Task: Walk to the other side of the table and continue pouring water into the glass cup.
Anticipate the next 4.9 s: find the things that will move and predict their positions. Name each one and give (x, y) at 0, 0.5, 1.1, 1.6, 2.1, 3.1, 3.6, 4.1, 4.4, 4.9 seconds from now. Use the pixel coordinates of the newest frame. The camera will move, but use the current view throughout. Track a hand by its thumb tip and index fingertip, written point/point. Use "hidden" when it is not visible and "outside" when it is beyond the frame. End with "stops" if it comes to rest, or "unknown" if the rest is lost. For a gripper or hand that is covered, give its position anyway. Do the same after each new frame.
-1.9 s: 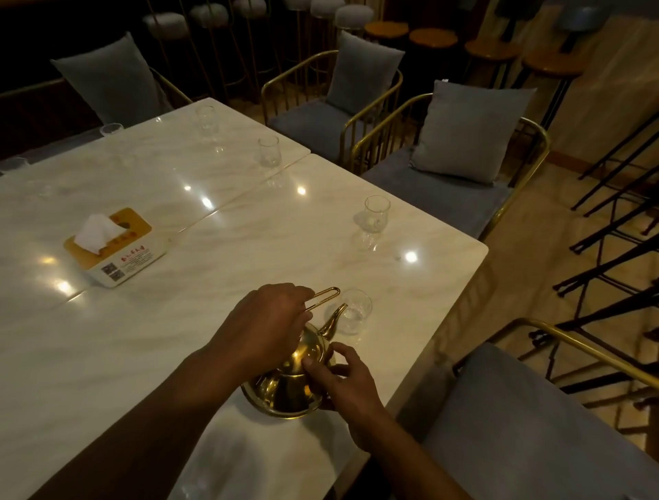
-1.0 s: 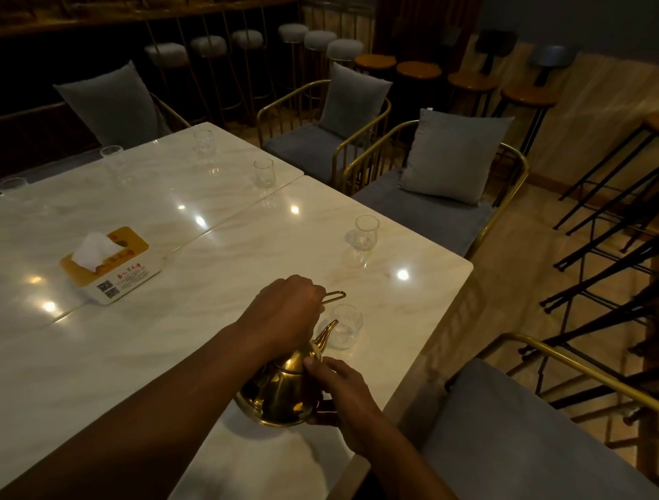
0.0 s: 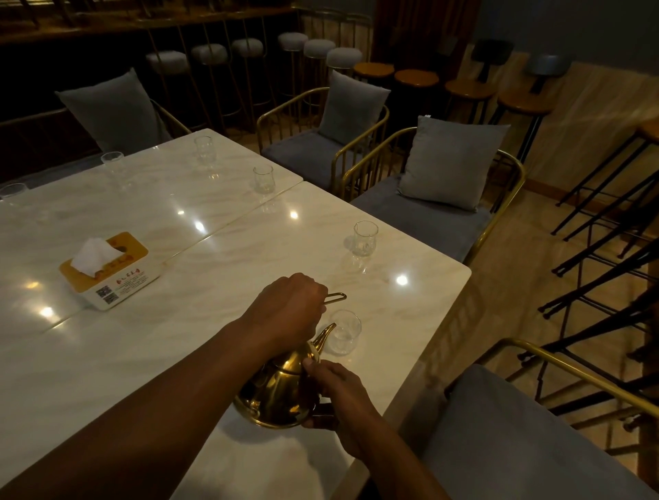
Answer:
gold metal teapot: (280, 383) (281, 384) (281, 389) (284, 384) (296, 309) (359, 240) (361, 248) (357, 247) stops
left hand: (327, 300)/(320, 300) (328, 304)/(322, 301) (325, 308)/(321, 303) (309, 316)/(310, 296) (318, 244)/(316, 221) (349, 217)/(351, 199) (354, 211)/(354, 198) (355, 204)/(353, 193) (357, 201)/(355, 190) (359, 198)/(356, 188)
right hand: (304, 362)/(303, 366) (305, 362)/(304, 367) (304, 368)/(306, 370) (298, 375)/(317, 357) (313, 303)/(334, 281) (364, 236)/(365, 236) (364, 243)/(366, 245) (363, 238)/(362, 248) (368, 231)/(362, 246) (366, 231)/(361, 248)

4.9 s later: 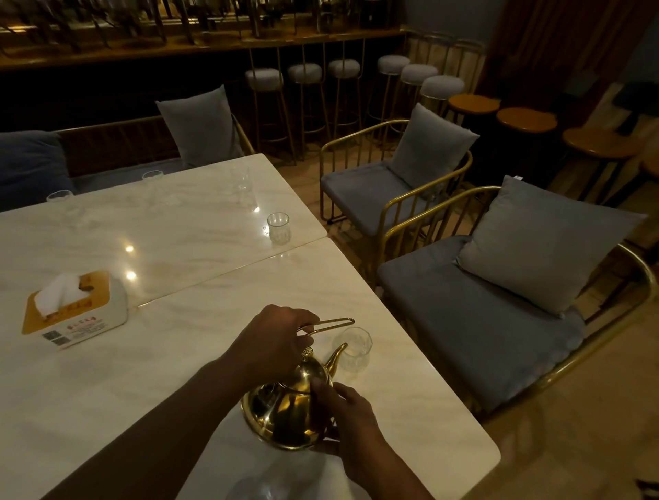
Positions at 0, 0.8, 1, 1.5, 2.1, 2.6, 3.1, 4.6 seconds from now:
gold metal teapot: (290, 401) (286, 403) (286, 402) (287, 404) (297, 402) (324, 359) (379, 284) (325, 223)
left hand: (312, 334)/(320, 313) (313, 331)/(320, 311) (314, 329)/(320, 310) (313, 332)/(319, 313) (307, 340)/(313, 319) (316, 306)/(321, 282) (365, 242)/(360, 220) (312, 204)/(301, 192)
right hand: (310, 386)/(317, 388) (308, 386)/(314, 391) (310, 385)/(315, 389) (307, 389)/(315, 391) (313, 387)/(329, 380) (336, 345)/(346, 329) (377, 276)/(369, 261) (321, 220)/(308, 217)

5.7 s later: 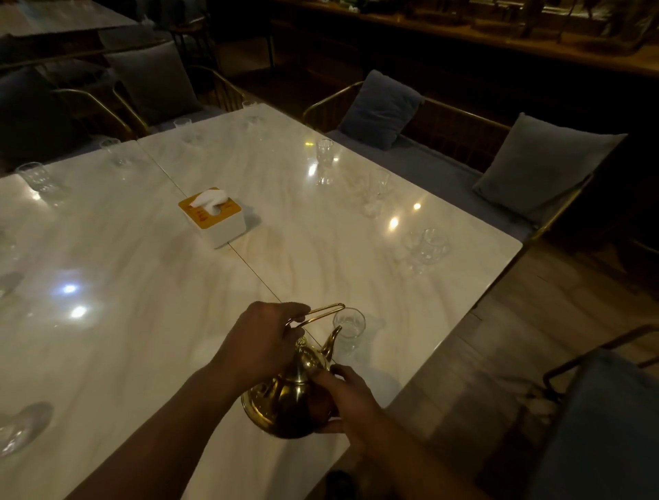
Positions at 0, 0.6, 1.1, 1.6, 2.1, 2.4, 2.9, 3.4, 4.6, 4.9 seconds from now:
gold metal teapot: (290, 390) (288, 389) (284, 391) (285, 387) (283, 385) (284, 385) (287, 393) (308, 353) (428, 261) (429, 260)
left hand: (302, 325)/(310, 302) (313, 316)/(321, 292) (310, 318)/(316, 293) (316, 312)/(322, 288) (314, 310)/(320, 285) (316, 310)/(323, 284) (296, 335)/(305, 303) (313, 303)/(324, 263) (444, 214)/(445, 189) (447, 209)/(446, 185)
right hand: (309, 371)/(320, 367) (312, 370)/(314, 372) (308, 371)/(311, 372) (310, 367)/(312, 370) (309, 365)/(311, 367) (311, 365)/(312, 368) (301, 377)/(321, 366) (326, 340)/(344, 321) (437, 253)/(431, 262) (437, 252)/(428, 265)

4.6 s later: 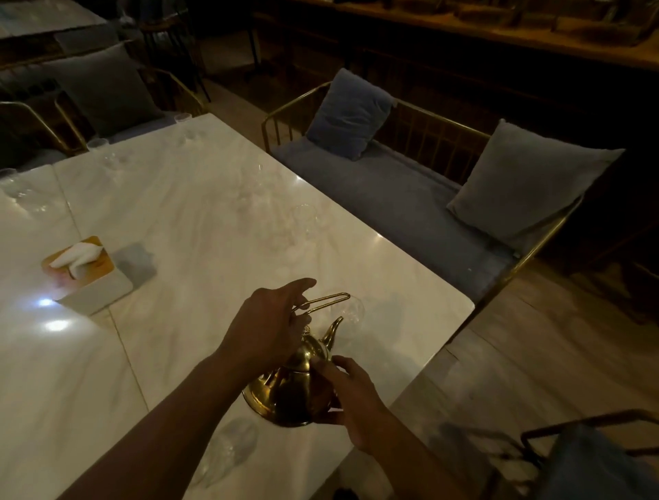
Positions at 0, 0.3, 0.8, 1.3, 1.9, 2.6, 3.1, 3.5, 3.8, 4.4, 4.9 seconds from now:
gold metal teapot: (290, 380) (294, 377) (296, 373) (296, 372) (298, 373) (296, 377) (292, 371) (287, 299) (301, 240) (328, 224) (326, 229)
left hand: (311, 314)/(317, 274) (320, 305)/(322, 266) (324, 299)/(324, 259) (327, 297)/(326, 255) (326, 297)/(324, 264) (323, 304)/(322, 268) (298, 320)/(300, 293) (286, 239)/(284, 213) (293, 186)/(287, 168) (311, 179)/(299, 171) (311, 174)/(302, 172)
right hand: (312, 360)/(322, 358) (316, 357)/(317, 362) (317, 351)/(315, 358) (320, 349)/(315, 358) (322, 351)/(318, 358) (318, 356)/(318, 361) (307, 357)/(332, 339) (302, 283)/(325, 264) (315, 225)/(323, 217) (330, 210)/(323, 219) (327, 213)/(325, 228)

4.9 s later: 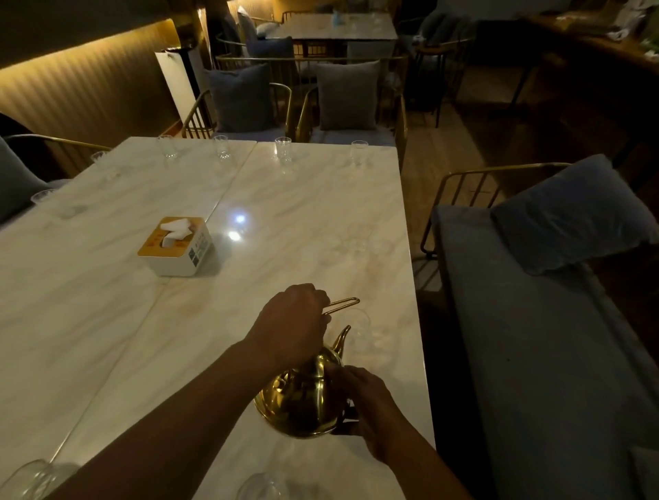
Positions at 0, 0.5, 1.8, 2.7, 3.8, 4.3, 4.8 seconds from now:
gold metal teapot: (302, 391) (301, 387) (295, 380) (288, 374) (338, 370) (352, 304) (367, 249)
left hand: (332, 312)/(331, 298) (333, 307)/(329, 299) (333, 297)/(329, 290) (329, 291)/(330, 275) (325, 307)/(319, 282) (341, 241)/(331, 219) (357, 203)/(347, 192)
right hand: (326, 367)/(330, 373) (326, 362)/(325, 374) (321, 354)/(320, 365) (319, 349)/(315, 363) (347, 350)/(351, 328) (359, 285)/(357, 268) (371, 238)/(363, 239)

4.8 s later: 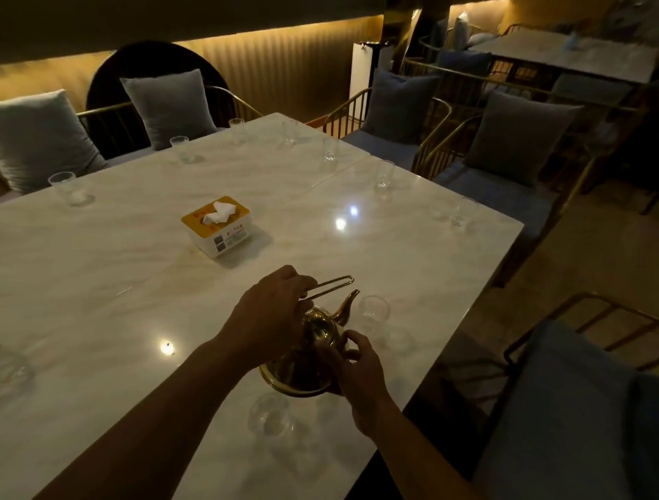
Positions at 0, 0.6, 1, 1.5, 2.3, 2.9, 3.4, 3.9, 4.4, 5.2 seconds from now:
gold metal teapot: (305, 352) (325, 356) (334, 355) (335, 348) (332, 346) (330, 345) (330, 344) (331, 345) (327, 349) (323, 332)
left hand: (313, 293)/(318, 272) (353, 288)/(356, 275) (365, 284)/(366, 272) (369, 278)/(368, 266) (371, 273)/(368, 265) (371, 273)/(370, 266) (372, 271)/(371, 262) (371, 273)/(370, 263) (362, 280)/(364, 265) (322, 295)/(327, 273)
right hand: (319, 343)/(340, 329) (346, 341)/(347, 343) (354, 336)/(351, 344) (356, 331)/(350, 341) (355, 326)/(347, 340) (354, 325)/(341, 339) (354, 324)/(343, 337) (354, 326)/(343, 338) (348, 333)/(345, 342) (342, 326)/(349, 315)

